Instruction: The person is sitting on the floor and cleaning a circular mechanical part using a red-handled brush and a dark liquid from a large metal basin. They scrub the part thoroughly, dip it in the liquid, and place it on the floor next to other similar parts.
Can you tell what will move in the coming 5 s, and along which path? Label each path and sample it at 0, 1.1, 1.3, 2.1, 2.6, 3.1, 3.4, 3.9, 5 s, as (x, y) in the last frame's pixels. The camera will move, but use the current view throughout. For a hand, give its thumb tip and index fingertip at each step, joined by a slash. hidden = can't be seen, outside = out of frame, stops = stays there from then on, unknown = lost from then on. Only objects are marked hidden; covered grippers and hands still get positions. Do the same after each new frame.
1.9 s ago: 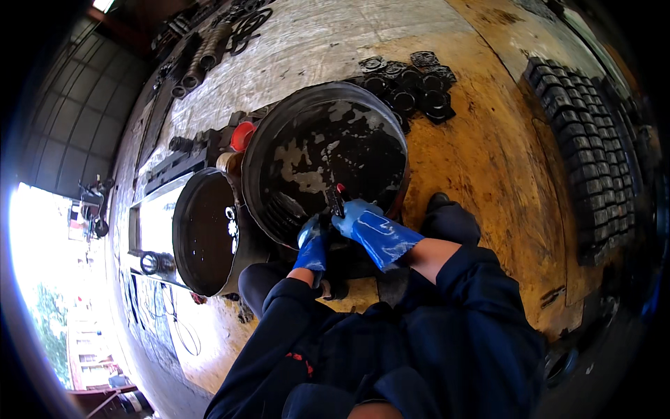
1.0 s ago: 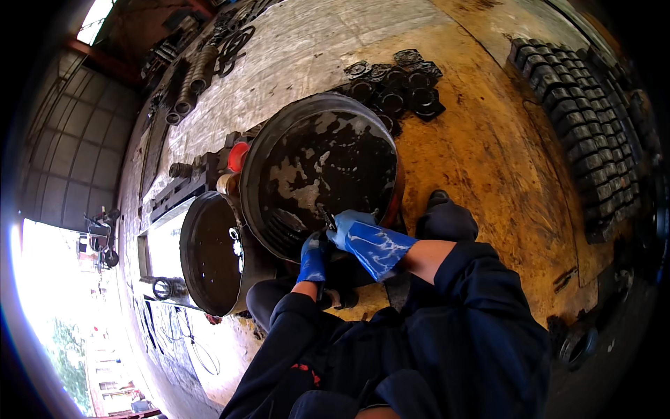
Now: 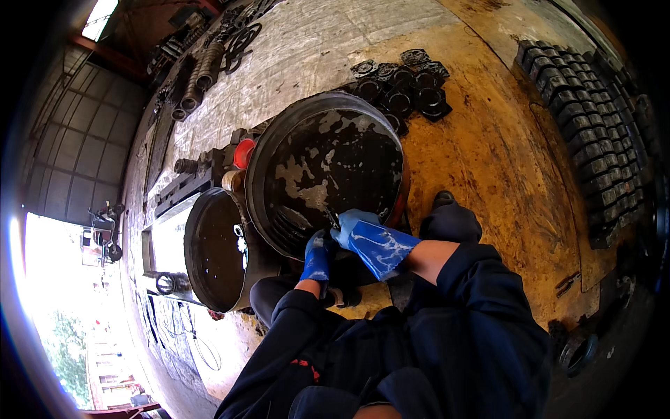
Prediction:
dark metal ring housing: (332, 219) (343, 119) (358, 92) hidden hidden hidden hidden hidden hidden
dark metal ring housing: hidden hidden hidden hidden hidden (296, 223) (295, 220) (313, 200) (320, 213)
left hand: (334, 234)/(336, 235) (339, 232)/(337, 233) (341, 231)/(339, 231) (341, 234)/(337, 233) (310, 204)/(300, 203) (280, 218)/(282, 214) (288, 213)/(285, 208) (315, 205)/(317, 200) (319, 225)/(324, 222)
right hand: (335, 231)/(347, 227) (353, 106)/(364, 106) (367, 68)/(364, 69) (354, 198)/(362, 198) (346, 194)/(363, 191) (344, 190)/(355, 189) (342, 193)/(351, 191) (361, 194)/(368, 191) (333, 186)/(341, 188)

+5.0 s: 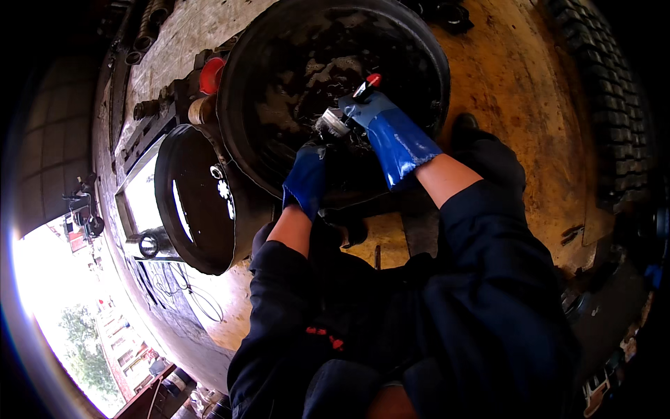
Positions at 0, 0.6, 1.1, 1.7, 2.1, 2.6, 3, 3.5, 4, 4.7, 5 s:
red-handled brush: (350, 104) (349, 109) (372, 124) (373, 134) (364, 110) (365, 91) (361, 90) (384, 93) (390, 86) (386, 115) (369, 105)
dark metal ring housing: (329, 138) (327, 143) (328, 147) (334, 144) (320, 133) (316, 127) (321, 124) (315, 123) (320, 118) (334, 116) (333, 131)
left hand: (330, 154)/(334, 150) (316, 155)/(315, 147) (317, 163)/(308, 142) (331, 152)/(337, 147) (308, 148)/(312, 138) (298, 152)/(307, 142) (302, 152)/(314, 139) (296, 145)/(305, 129) (313, 136)/(322, 125) (333, 129)/(331, 115) (335, 153)/(337, 146)
right hand: (342, 101)/(351, 103) (337, 109)/(351, 115) (363, 136)/(378, 135) (365, 146)/(379, 141) (353, 116)/(362, 118) (353, 93)/(360, 98) (348, 93)/(356, 96) (361, 100)/(371, 99) (373, 91)/(381, 96) (372, 122)/(378, 127) (357, 105)/(361, 111)

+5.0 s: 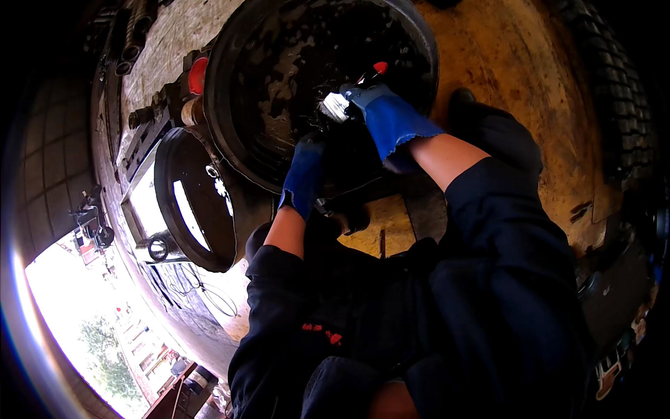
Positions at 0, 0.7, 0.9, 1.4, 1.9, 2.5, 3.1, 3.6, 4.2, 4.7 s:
red-handled brush: (354, 89) (361, 124) (361, 104) (340, 103) (358, 128) (350, 102) (366, 93) (361, 91) (356, 102) (343, 108)
dark metal ring housing: (323, 118) (330, 126) (323, 125) (321, 129) (324, 132) (319, 124) (320, 121) (329, 111) (330, 119) (304, 127)
left hand: (327, 140)/(329, 134) (333, 143)/(337, 137) (325, 146)/(330, 139) (329, 145)/(336, 134) (314, 143)/(312, 133) (307, 132)/(305, 127) (309, 139)/(302, 123) (317, 127)/(314, 117) (315, 130)/(316, 122) (290, 126)/(293, 114)
right hand: (344, 90)/(350, 95) (356, 142)/(366, 134) (359, 116)/(370, 106) (325, 117)/(336, 114) (352, 145)/(357, 148) (338, 116)/(353, 112) (351, 108)/(365, 102) (345, 97)/(355, 96) (347, 111)/(347, 106) (339, 115)/(345, 102)

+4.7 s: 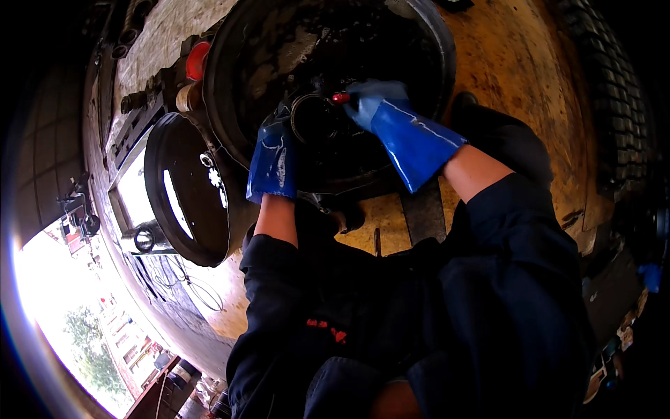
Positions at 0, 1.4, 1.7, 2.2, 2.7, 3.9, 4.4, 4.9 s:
red-handled brush: (352, 102) (363, 83) (364, 75) (346, 85) (368, 95) (341, 88) (367, 81) (378, 73)
right hand: (348, 108)/(354, 96) (354, 97)/(369, 96) (341, 78)/(354, 93) (326, 103)/(346, 108) (368, 105)/(365, 97) (337, 91)/(341, 90) (363, 86)/(371, 79) (361, 80)/(368, 84)

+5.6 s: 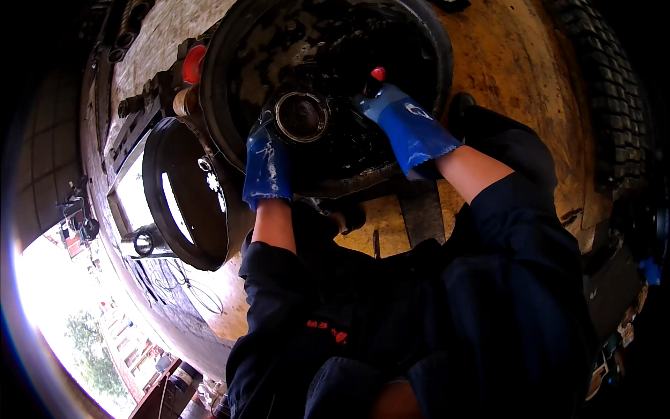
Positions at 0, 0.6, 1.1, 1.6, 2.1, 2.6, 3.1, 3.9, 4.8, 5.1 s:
red-handled brush: (370, 91) (356, 103) (349, 195) (349, 195) (349, 195) hidden hidden hidden hidden hidden
dark metal ring housing: (300, 116) (312, 117) (307, 117) (329, 112) (367, 117) (349, 123) (352, 129) (342, 131) stops
left hand: (279, 117)/(285, 111) (287, 118)/(292, 111) (271, 116)/(280, 110) (296, 101)/(312, 100) (325, 135)/(329, 132) (337, 148)/(330, 145) (332, 149)/(325, 148) (336, 151)/(331, 148) stops
right hand: (350, 100)/(360, 100) (348, 99)/(348, 91) (368, 130)/(347, 111) (347, 136)/(358, 120) (368, 140)/(392, 119) (361, 148)/(370, 142) (358, 155)/(369, 145) stops

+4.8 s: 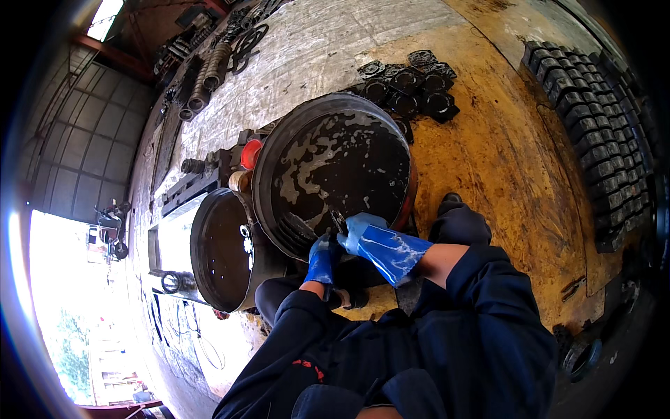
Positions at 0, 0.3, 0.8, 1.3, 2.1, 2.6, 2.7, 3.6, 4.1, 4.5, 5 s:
dark metal ring housing: (338, 222) (340, 222) (338, 222) (336, 223) (339, 220) (334, 222) (341, 219) (340, 156) (391, 94) stops
right hand: (340, 236)/(354, 231) (341, 236)/(355, 230) (340, 236)/(354, 232) (339, 236)/(353, 232) (341, 236)/(354, 231) (339, 236)/(352, 233) (341, 235)/(355, 232) (351, 135)/(374, 142) (352, 196)/(359, 189) (371, 237)/(368, 230) (350, 235)/(358, 235)

